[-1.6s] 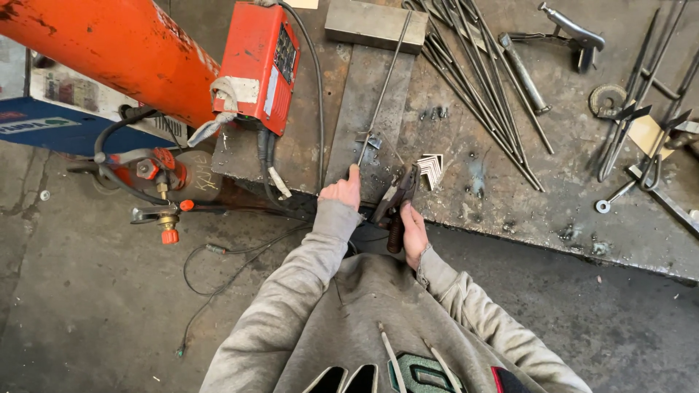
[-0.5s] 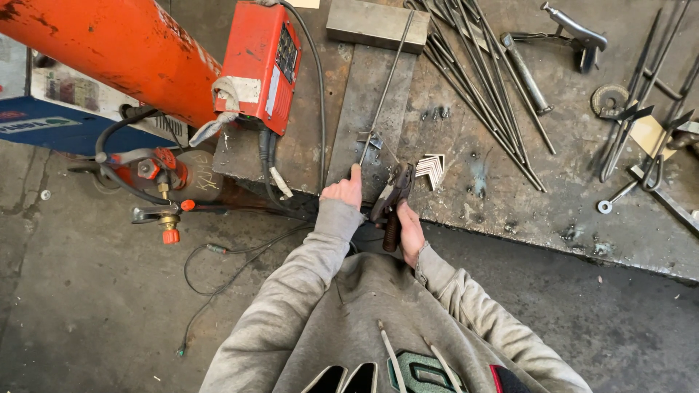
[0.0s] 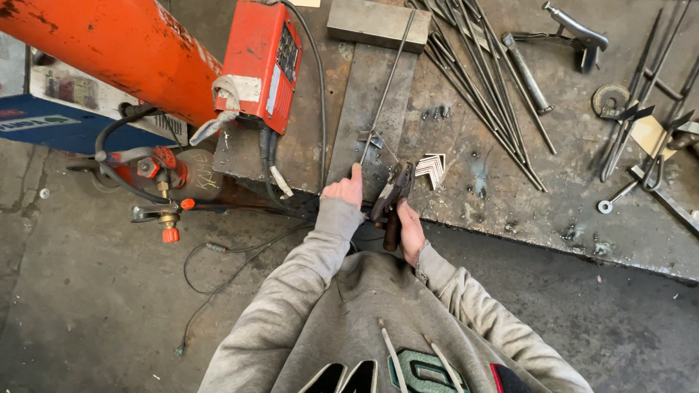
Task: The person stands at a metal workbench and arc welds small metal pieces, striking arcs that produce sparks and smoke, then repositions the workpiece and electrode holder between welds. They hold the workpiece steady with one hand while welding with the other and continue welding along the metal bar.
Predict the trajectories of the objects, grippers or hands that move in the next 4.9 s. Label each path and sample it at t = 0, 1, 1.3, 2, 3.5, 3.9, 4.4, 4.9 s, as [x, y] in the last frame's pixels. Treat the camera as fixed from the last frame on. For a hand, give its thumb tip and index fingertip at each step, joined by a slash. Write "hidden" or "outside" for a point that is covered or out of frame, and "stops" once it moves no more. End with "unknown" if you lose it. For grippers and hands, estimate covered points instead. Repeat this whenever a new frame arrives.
welding electrode holder: [396, 202] [396, 201] [396, 199] [407, 199] [436, 207] [444, 212] [434, 212] [383, 211]
looped steel rod with small angle bracket: [384, 94] [383, 95] [384, 92] [382, 97] [381, 100] [383, 102] [387, 106] [380, 112]
left hand: [353, 186]/[353, 165] [350, 189]/[353, 164] [351, 190]/[352, 165] [352, 187]/[351, 167] [354, 190]/[351, 174] [355, 193]/[352, 173] [363, 188]/[353, 182] [327, 184]/[321, 184]
right hand: [403, 200]/[383, 203] [403, 197]/[384, 205] [404, 195]/[388, 207] [419, 193]/[394, 199] [451, 203]/[425, 206] [457, 210]/[432, 213] [441, 214]/[426, 218] [380, 228]/[393, 218]

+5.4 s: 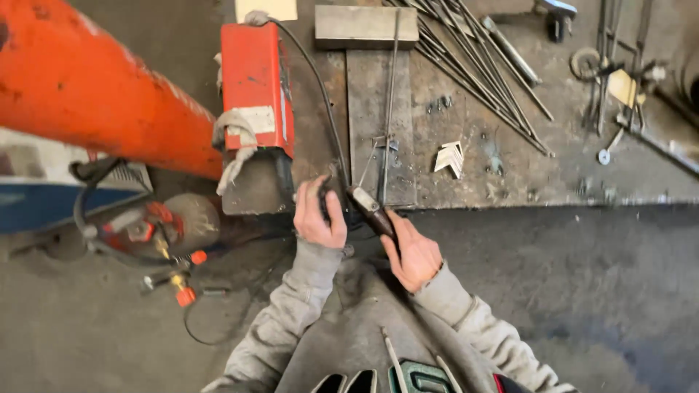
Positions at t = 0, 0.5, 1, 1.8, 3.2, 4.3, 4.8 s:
welding electrode holder: [374, 213] [350, 205] [347, 199] [349, 207] [355, 216] [365, 223] [346, 210]
left hand: [328, 192]/[324, 176] [324, 187]/[329, 150] [341, 201]/[329, 166] [335, 181]/[342, 151] [354, 185]/[367, 158] [356, 189]/[372, 162] [290, 180]/[295, 151]
right hand: [385, 241]/[390, 211] [350, 228]/[365, 206] [346, 223]/[362, 201] [347, 223]/[363, 202] [349, 229]/[367, 207] [359, 230]/[376, 239] [349, 237]/[363, 210]

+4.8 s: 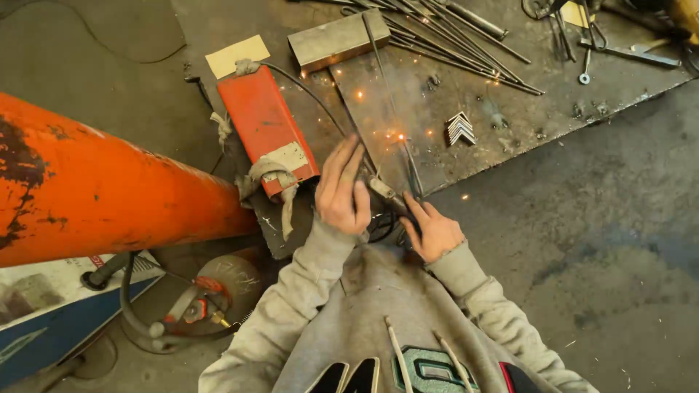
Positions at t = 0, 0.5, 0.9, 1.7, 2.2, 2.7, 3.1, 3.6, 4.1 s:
welding electrode holder: [392, 200] [490, 191] [539, 171] [571, 144] [578, 132] [561, 130] [554, 140] [543, 147] [532, 166]
looped steel rod with small angle bracket: [392, 107] [392, 107] [396, 89] [375, 110] [360, 110] [379, 101] [383, 103] [391, 114] [395, 125]
left hand: [357, 178]/[357, 147] [434, 188]/[415, 179] [420, 168]/[411, 171] [397, 183]/[383, 174] [399, 149]/[401, 170] [407, 164]/[390, 173] [414, 168]/[405, 179] [434, 179]/[425, 194] [439, 192]/[432, 206]
right hand: [405, 223]/[408, 193] [491, 213]/[505, 185] [548, 192]/[557, 166] [583, 160]/[584, 133] [588, 148]/[590, 124] [577, 145]/[574, 120] [568, 156]/[566, 129] [555, 162]/[550, 138] [544, 179]/[540, 154]

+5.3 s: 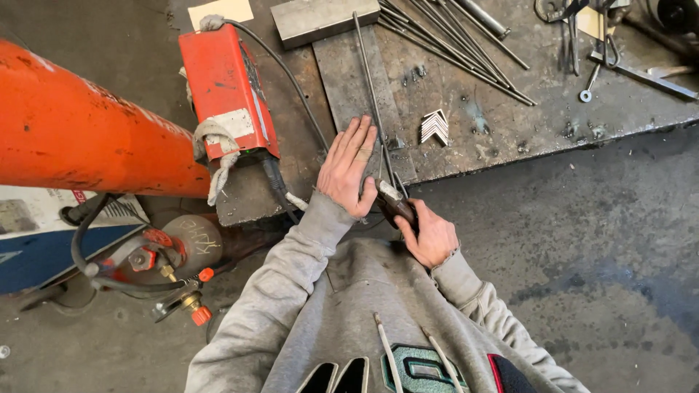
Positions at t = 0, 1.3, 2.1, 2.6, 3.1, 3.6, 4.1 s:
left hand: [368, 179]/[370, 125] [370, 177]/[388, 135] [385, 182]/[405, 142] [386, 181]/[405, 144] [374, 178]/[396, 137] [352, 177]/[372, 130] [359, 180]/[381, 135]

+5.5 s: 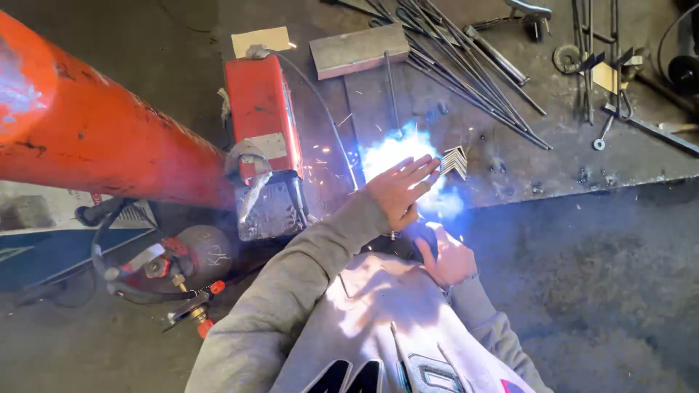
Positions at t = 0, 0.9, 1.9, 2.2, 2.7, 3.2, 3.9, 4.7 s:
welding electrode holder: [419, 233] [421, 237] [419, 229] [419, 228] [421, 234] [421, 234] [426, 235] [524, 231]
left hand: [411, 208]/[437, 172] [412, 208]/[437, 168] [400, 202]/[426, 163] [400, 204]/[428, 166] [406, 205]/[435, 171] [407, 208]/[436, 174] [421, 208]/[442, 173] [441, 224]/[419, 225]
right hand: [419, 241]/[429, 226] [421, 244]/[429, 225] [422, 242]/[432, 226] [420, 241]/[430, 225] [420, 240]/[430, 223] [419, 239]/[429, 224] [427, 244]/[437, 224] [528, 244]/[537, 226]

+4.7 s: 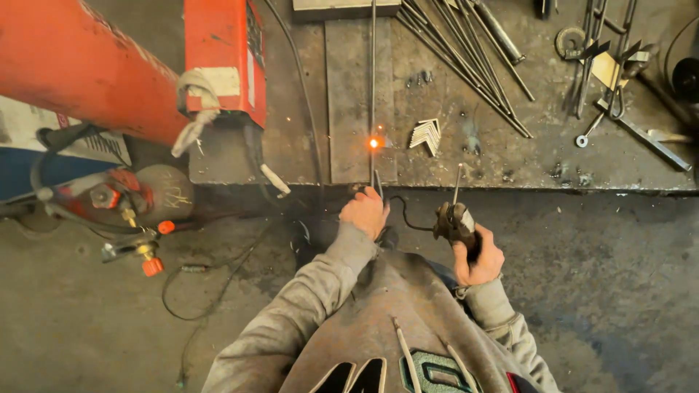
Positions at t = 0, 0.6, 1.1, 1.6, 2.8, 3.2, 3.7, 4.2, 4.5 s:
welding electrode holder: [459, 227] [462, 197] [440, 182] [427, 181] [432, 178] [432, 179] [432, 184] [429, 177] [424, 179]
looped steel rod with small angle bracket: [374, 100] [394, 101] [429, 102] stops
left hand: [390, 202]/[368, 199] [392, 194]/[387, 201] [371, 183]/[360, 178] [399, 180]/[400, 127] [438, 178]/[448, 125] [438, 176]/[451, 124] [442, 176]/[455, 124] [415, 174]/[428, 114] [418, 175]/[431, 114]
right hand: [458, 241]/[472, 225] [471, 208]/[475, 193] [450, 190]/[442, 178] [439, 182]/[437, 169] [433, 183]/[429, 183] [436, 181]/[431, 174] [430, 181]/[428, 189] [439, 182]/[439, 169] [438, 183]/[437, 172]

